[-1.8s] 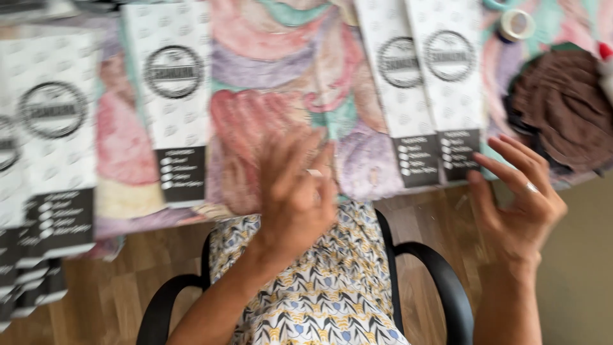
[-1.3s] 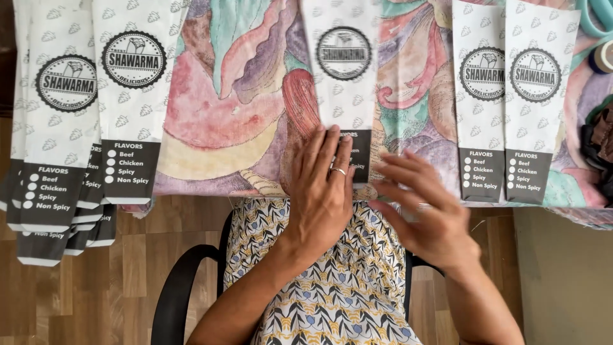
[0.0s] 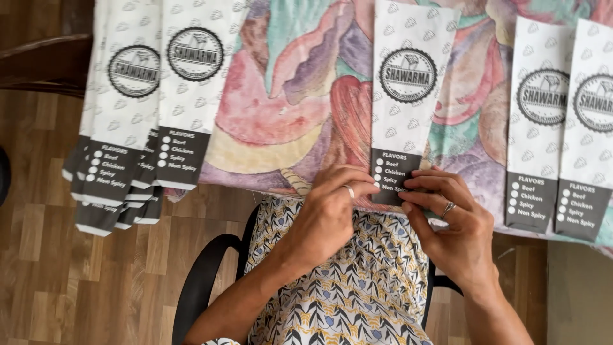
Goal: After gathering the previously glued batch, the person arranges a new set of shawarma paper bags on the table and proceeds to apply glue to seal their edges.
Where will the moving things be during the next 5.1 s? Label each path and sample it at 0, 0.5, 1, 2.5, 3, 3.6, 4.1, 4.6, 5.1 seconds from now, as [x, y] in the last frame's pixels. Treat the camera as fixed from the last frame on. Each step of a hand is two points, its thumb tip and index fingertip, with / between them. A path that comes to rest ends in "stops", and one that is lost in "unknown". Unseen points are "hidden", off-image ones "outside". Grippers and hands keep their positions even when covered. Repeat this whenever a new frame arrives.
shawarma paper bag: [594, 129] [594, 129] [594, 129] [594, 129] [594, 129] [594, 129] [594, 129] [594, 129] outside
shawarma paper bag: [404, 103] [490, 113] [514, 119] [519, 121] [519, 118] [500, 117] stops
shawarma paper bag: [192, 84] [296, 102] [421, 110] [424, 108] [441, 109] stops
shawarma paper bag: [126, 101] [126, 101] [126, 101] [126, 101] [126, 101] [126, 101] [259, 97] [292, 99] [347, 110]
shawarma paper bag: hidden hidden hidden hidden hidden hidden hidden [337, 104] [387, 113]
left hand: [341, 191]/[369, 183] [333, 175]/[328, 131] [415, 187]/[449, 152] [404, 197]/[421, 192] [424, 208]/[446, 201] [209, 144]/[202, 106] [317, 143]/[289, 110] [354, 160]/[333, 119] [405, 178]/[378, 131]
right hand: [405, 201]/[401, 196] [466, 219]/[449, 192] [506, 217]/[483, 198] [453, 205]/[454, 192] [487, 207]/[494, 189] [551, 215]/[581, 194] outside unknown

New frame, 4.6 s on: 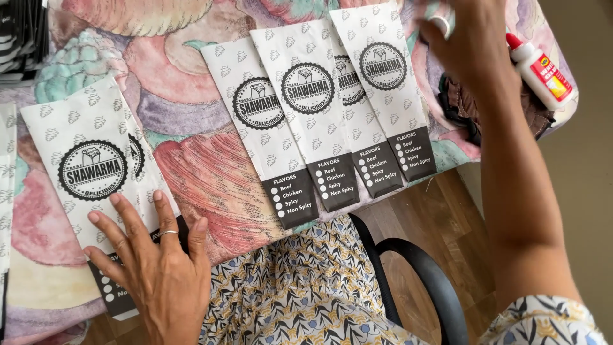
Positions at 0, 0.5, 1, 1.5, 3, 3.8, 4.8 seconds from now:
shawarma paper bag: [389, 91] [404, 85] stops
shawarma paper bag: [101, 199] [165, 184] [173, 179] [173, 179] [185, 167] [213, 150] [212, 152]
shawarma paper bag: [148, 182] [203, 166] [216, 170] [216, 170] [216, 170] [111, 183] [111, 184]
left hand: [201, 221]/[160, 194] [256, 213]/[214, 180] [321, 201]/[305, 164] [350, 192]/[340, 154] [242, 210]/[218, 176] [179, 232]/[153, 213] [238, 238]/[239, 234]

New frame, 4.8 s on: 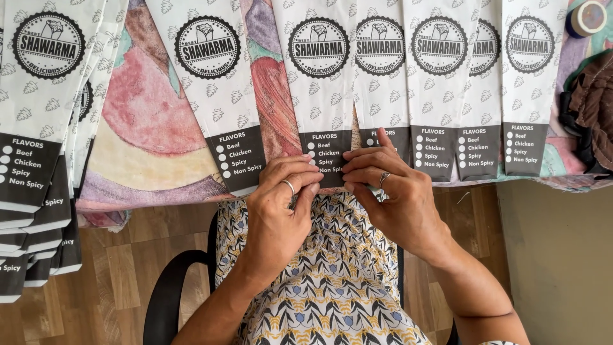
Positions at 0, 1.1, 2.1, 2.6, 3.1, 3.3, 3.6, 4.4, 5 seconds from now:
shawarma paper bag: [216, 81] [256, 78] [270, 83] [270, 90] stops
shawarma paper bag: [40, 82] [40, 82] [40, 82] [40, 82] [169, 70] [214, 67] [224, 90] [220, 91] [217, 93]
left hand: [317, 179]/[321, 174] [285, 172]/[283, 149] [284, 186]/[278, 178] [162, 183]/[160, 157] [206, 171]/[181, 134] [233, 165]/[220, 130] [254, 188]/[233, 150] [244, 195]/[243, 176] [240, 190]/[235, 179]
right hand: [347, 181]/[344, 183] [340, 185]/[335, 171] [295, 189]/[295, 189] [301, 190]/[287, 183] [305, 186]/[282, 174] [309, 185]/[282, 170] [311, 193]/[282, 178] [251, 212]/[248, 196] [250, 196]/[246, 195]

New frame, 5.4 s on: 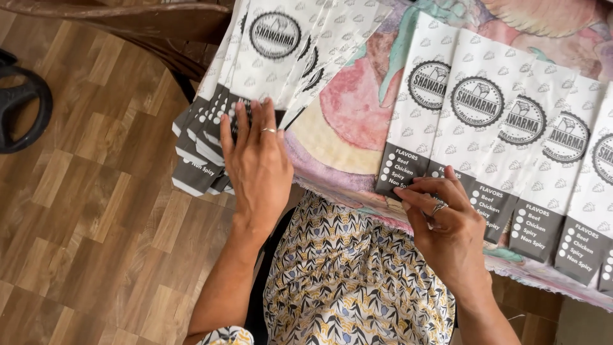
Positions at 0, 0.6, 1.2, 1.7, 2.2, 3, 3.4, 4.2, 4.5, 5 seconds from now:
shawarma paper bag: [265, 62] [309, 81] [371, 95] [379, 96] [381, 96] [382, 101] stops
shawarma paper bag: hidden [293, 64] [328, 78] [334, 79] [334, 79] [338, 79] [338, 83] [346, 80] [346, 80] hidden
left hand: [280, 135]/[270, 99] [292, 120]/[280, 121] [338, 144]/[344, 118] [356, 180]/[355, 168] [354, 179]/[351, 173] [326, 178]/[322, 151] [310, 165]/[313, 153] [313, 145]/[326, 146] [372, 173]/[356, 152] outside
right hand: [407, 199]/[398, 189] [404, 202]/[395, 191] [408, 202]/[397, 185] [380, 198]/[377, 182] [362, 182]/[366, 182] [364, 180]/[355, 167] [323, 174]/[326, 168] [334, 180]/[333, 168] [522, 206]/[553, 197] outside

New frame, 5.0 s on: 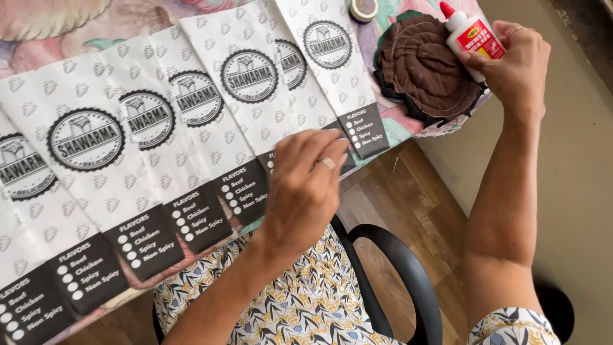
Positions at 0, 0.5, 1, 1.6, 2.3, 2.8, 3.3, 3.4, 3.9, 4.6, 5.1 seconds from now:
white glue bottle with red cap: [476, 43] [512, 109] [459, 132] [443, 134] [446, 139] [440, 140] [457, 145] [438, 148] [431, 146] [432, 151] [399, 161]
left hand: [341, 156]/[342, 141] [369, 144]/[367, 130] [371, 163]/[368, 132] [369, 166]/[367, 131] [363, 139]/[369, 132] [355, 139]/[366, 131] [341, 162]/[336, 149] [342, 170]/[336, 151] [345, 178]/[335, 143] [343, 174]/[336, 144] [316, 164]/[334, 143]
right hand: [460, 54]/[482, 36] [497, 127]/[533, 94] [447, 148]/[475, 127] [431, 147]/[456, 134] [432, 151]/[456, 135] [433, 151]/[455, 136] [457, 151]/[478, 143] [436, 158]/[459, 142] [431, 155]/[454, 140] [428, 161]/[451, 143] [395, 173]/[413, 150]

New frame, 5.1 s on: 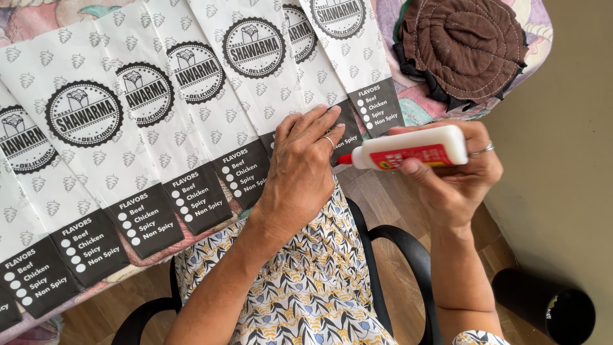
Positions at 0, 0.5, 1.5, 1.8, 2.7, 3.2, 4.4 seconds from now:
white glue bottle with red cap: [409, 149] [414, 149] [370, 162] [396, 161] [348, 167] [305, 182] [277, 191]
left hand: [322, 148]/[342, 126] [325, 146]/[344, 125] [306, 190]/[292, 158] [300, 174]/[292, 161] [258, 198]/[249, 175] [265, 209]/[249, 178] [214, 221]/[203, 201]
right hand: [406, 161]/[430, 137] [418, 156]/[446, 136] [369, 176]/[389, 151] [397, 172]/[420, 164] [350, 182]/[373, 155] [304, 199]/[319, 164] [281, 207]/[298, 179]

